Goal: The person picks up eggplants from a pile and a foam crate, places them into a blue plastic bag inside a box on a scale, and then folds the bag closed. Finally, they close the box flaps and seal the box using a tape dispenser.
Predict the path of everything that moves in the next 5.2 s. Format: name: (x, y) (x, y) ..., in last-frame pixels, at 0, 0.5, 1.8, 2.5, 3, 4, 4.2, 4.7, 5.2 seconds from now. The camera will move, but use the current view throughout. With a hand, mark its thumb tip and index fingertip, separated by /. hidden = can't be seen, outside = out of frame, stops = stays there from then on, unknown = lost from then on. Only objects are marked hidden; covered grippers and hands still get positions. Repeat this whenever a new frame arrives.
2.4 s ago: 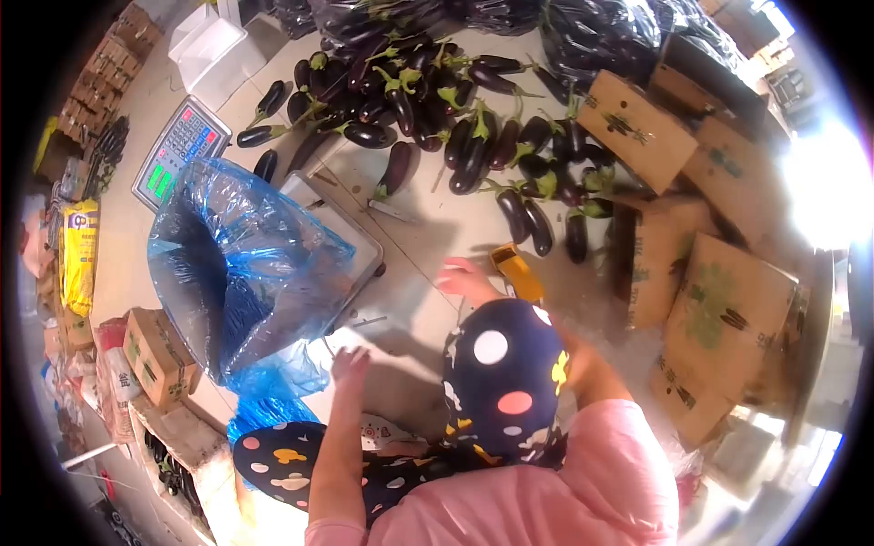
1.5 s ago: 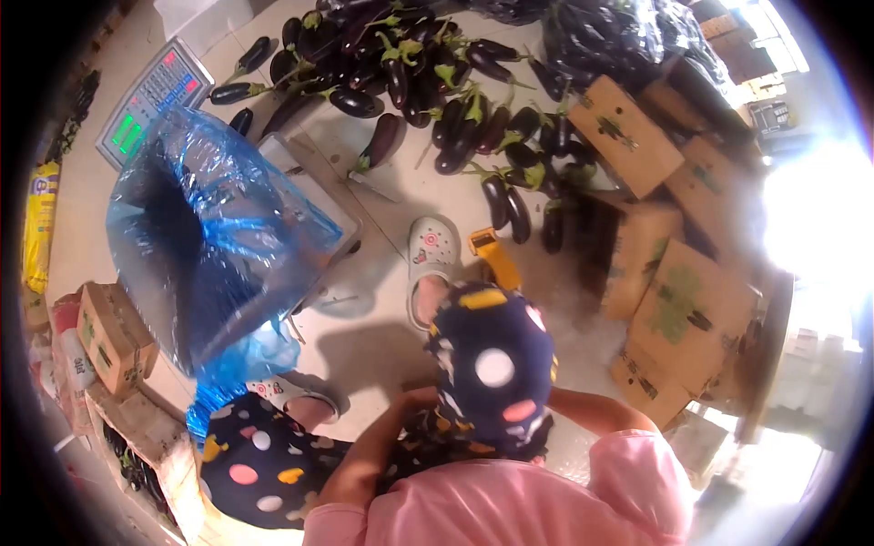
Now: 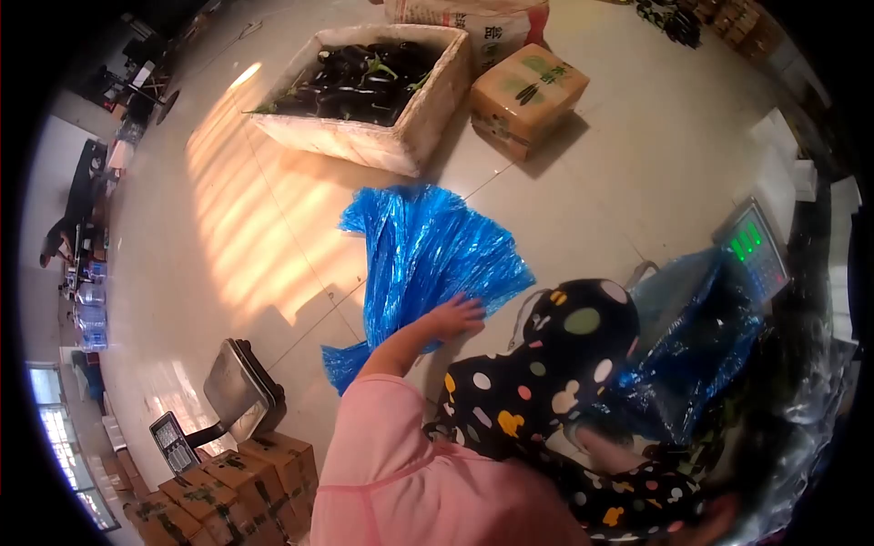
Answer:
bundle of blue plastic bags: (423, 266) (319, 309) (428, 411) stops
foam crate of eggplants: (358, 96) (358, 96) (378, 191) (398, 187) stops
dark purple eggplant: hidden hidden hidden hidden (455, 203) (735, 325) (749, 344) (692, 330) hidden
left hand: (454, 333)/(479, 320) (325, 280)/(321, 286) (386, 302)/(376, 287) (434, 260)/(432, 266) (469, 209)/(449, 190) (747, 332)/(754, 253) (766, 344)/(767, 282) (680, 331)/(702, 303) (675, 346)/(685, 331)
right hand: (730, 496)/(733, 490) (752, 416)/(754, 408) (736, 442)/(739, 433) (739, 433)/(742, 422) (743, 428)/(746, 417) (697, 391)/(753, 363) (710, 389)/(768, 358) (706, 313)/(703, 309) (653, 299)/(646, 291)

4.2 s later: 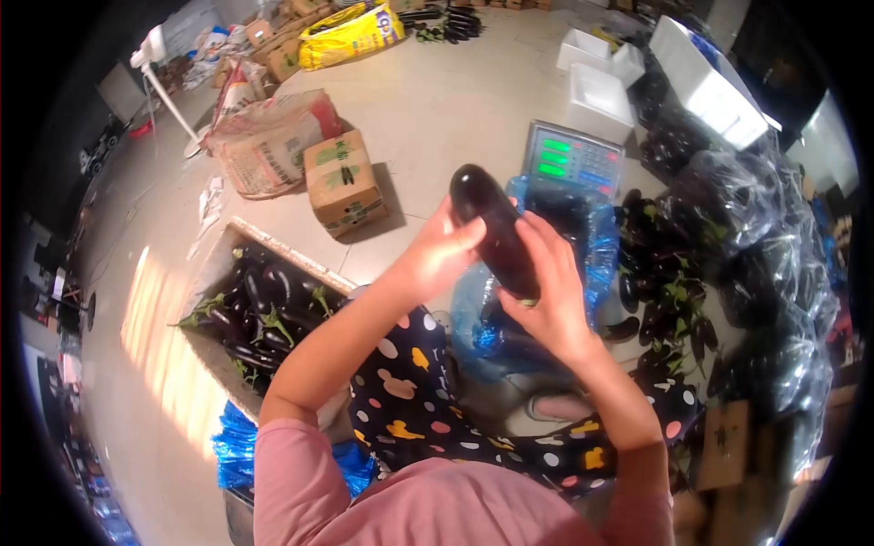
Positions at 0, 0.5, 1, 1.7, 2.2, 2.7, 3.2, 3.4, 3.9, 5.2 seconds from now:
cardboard box lined with blue bag: (546, 280) (545, 280) (555, 277) (552, 293) (562, 289) (566, 288) (593, 276) (602, 274) (607, 273) (556, 287)
dark purple eggplant: (494, 232) (538, 262) hidden hidden hidden hidden hidden hidden hidden hidden
dark purple eggplant: hidden hidden hidden hidden hidden (660, 307) (660, 307) (660, 306) (665, 289) (539, 261)
left hand: (483, 220)/(486, 176) (514, 271)/(524, 236) (521, 285)/(528, 267) (507, 281)/(516, 257) (522, 277)/(536, 239) (542, 380)/(552, 374) (594, 308)/(607, 304) (605, 305)/(623, 303) (609, 296)/(625, 283) (519, 249)/(526, 220)
right hand: (512, 292)/(524, 224) (534, 240)/(539, 239) (493, 265)/(493, 263) (619, 283)/(623, 261) (621, 299)/(619, 288) (628, 352)/(614, 341) (646, 329)/(650, 327) (646, 317)/(654, 323) (664, 304)/(653, 306) (534, 242)/(538, 248)

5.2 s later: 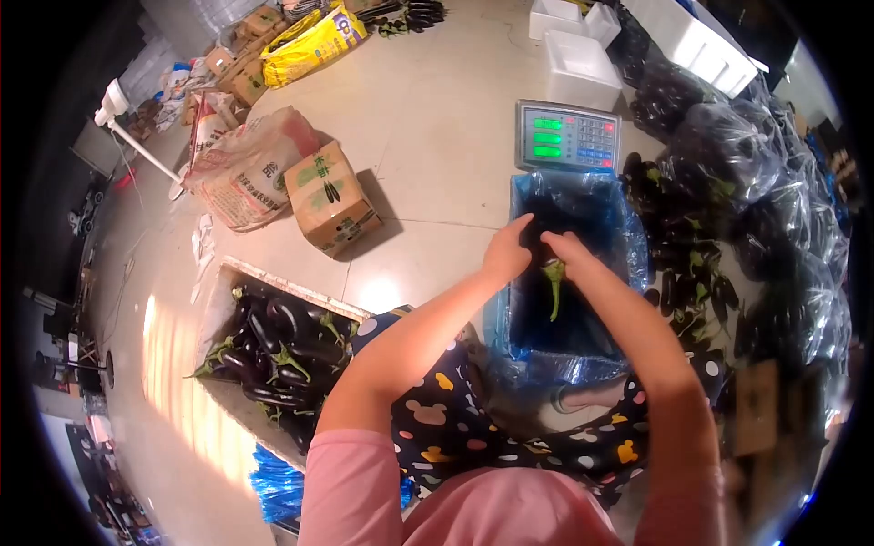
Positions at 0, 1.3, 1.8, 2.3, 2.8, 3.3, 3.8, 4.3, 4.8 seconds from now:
cardboard box lined with blue bag: (571, 280) (572, 277) (570, 282) (565, 277) (559, 278) (557, 276) (553, 277) (559, 270) (579, 276)
dark purple eggplant: (549, 254) (550, 265) (552, 274) hidden hidden hidden hidden hidden hidden
left hand: (526, 248)/(529, 214) (523, 252)/(531, 220) (523, 251)/(535, 219) (519, 252)/(532, 223) (521, 253)/(536, 225) (523, 252)/(540, 227) (525, 254)/(542, 230) (528, 253)/(545, 228) (549, 239)/(565, 217)
right hand: (541, 235)/(546, 240) (551, 268)/(553, 250) (548, 272)/(557, 273) (545, 271)/(547, 268) (529, 293)/(529, 269) (531, 290)/(533, 286) (541, 265)/(561, 267) (537, 278)/(564, 259) (826, 343)/(820, 314)

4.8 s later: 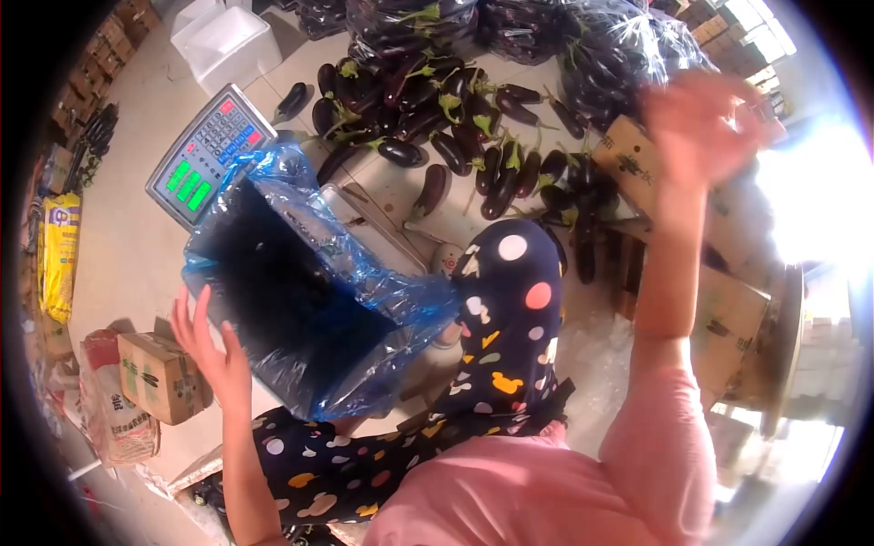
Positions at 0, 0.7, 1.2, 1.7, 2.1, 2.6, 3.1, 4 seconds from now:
long-stemmed purple eggplant: (501, 192) (507, 180) (405, 126) (233, 318) (224, 322) (251, 289) hidden hidden
small knife: hidden hidden hidden hidden hidden hidden (453, 233) (477, 257)
left hand: (222, 326)/(211, 294) (251, 284)/(239, 251) (226, 280)/(244, 239) (240, 330)/(240, 297) (225, 318)/(236, 306) (258, 283)/(253, 280) (358, 264)/(334, 247) (351, 283)/(345, 268)
right hand: (705, 118)/(652, 73) (489, 195)/(509, 196) (425, 142)/(408, 102) (402, 174)/(386, 155) (437, 247)/(437, 236) (433, 240)/(439, 232) (461, 248)/(464, 246) (487, 278)/(487, 275)

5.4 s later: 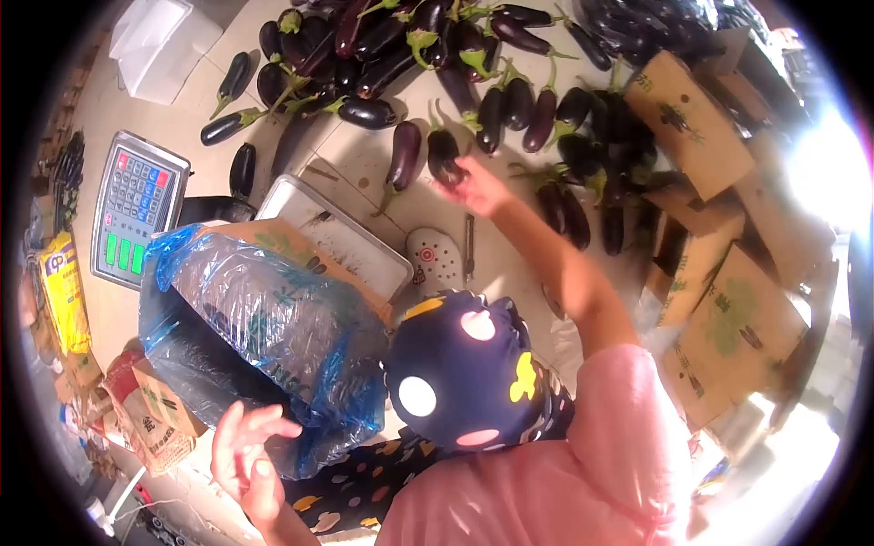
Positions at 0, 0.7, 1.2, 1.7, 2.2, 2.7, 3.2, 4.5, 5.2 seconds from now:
cardboard box lined with blue bag: (259, 334) (259, 334) (259, 334) (259, 334) (259, 334) (259, 334) (259, 334) (274, 324) (272, 325)
short purple eggplant: (444, 156) (190, 434) (249, 380) hidden hidden hidden hidden hidden hidden
dark purple eggplant: (386, 68) (386, 68) (386, 68) (386, 68) (386, 68) (390, 70) (387, 137) (265, 325) (295, 294)
left hand: (259, 466)/(228, 398) (149, 453)/(135, 387) (252, 367)/(231, 340) (288, 330)/(282, 299) (308, 342)/(308, 313) (189, 371)/(173, 347) (151, 403)/(137, 377) (357, 473)/(360, 450) (348, 484)/(355, 460)
right hand: (456, 158)/(442, 165) (464, 228)/(456, 214) (507, 237)/(497, 224) (459, 202)/(446, 193) (386, 123)/(384, 106) (368, 78)/(392, 79) (408, 147)/(394, 145) (273, 352)/(275, 301) (317, 331)/(305, 280)

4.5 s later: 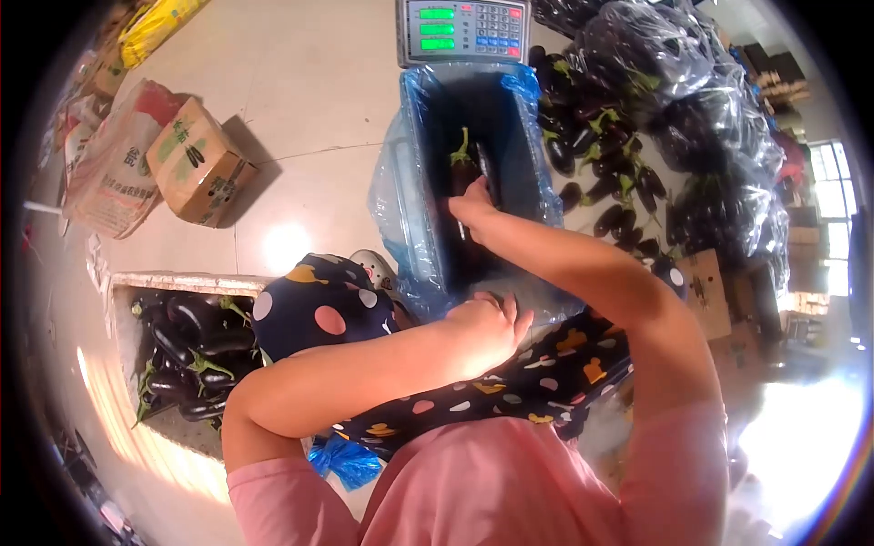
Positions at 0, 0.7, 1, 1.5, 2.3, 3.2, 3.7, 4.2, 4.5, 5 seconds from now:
dark purple eggplant: (466, 184) (481, 195) (478, 187) (487, 186) (571, 184) hidden hidden hidden hidden hidden
large purple eggplant: hidden hidden hidden hidden hidden (549, 112) (586, 79) (574, 109) (549, 215) (486, 203)
left hand: (476, 342)/(525, 310) (469, 344)/(522, 313) (468, 343)/(524, 308) (471, 340)/(531, 305) (518, 269)/(559, 247) (547, 209)/(559, 178) (573, 199)/(583, 139) (608, 181)/(555, 70) (457, 107)/(464, 75) (355, 92)/(358, 61)
right hand: (450, 204)/(484, 181) (473, 229)/(491, 195) (468, 213)/(493, 175) (488, 197)/(491, 189) (612, 122)/(606, 109) (537, 126)/(538, 118) (642, 77)/(628, 79) (690, 97)/(632, 50) (541, 159)/(537, 119) (471, 191)/(482, 167)

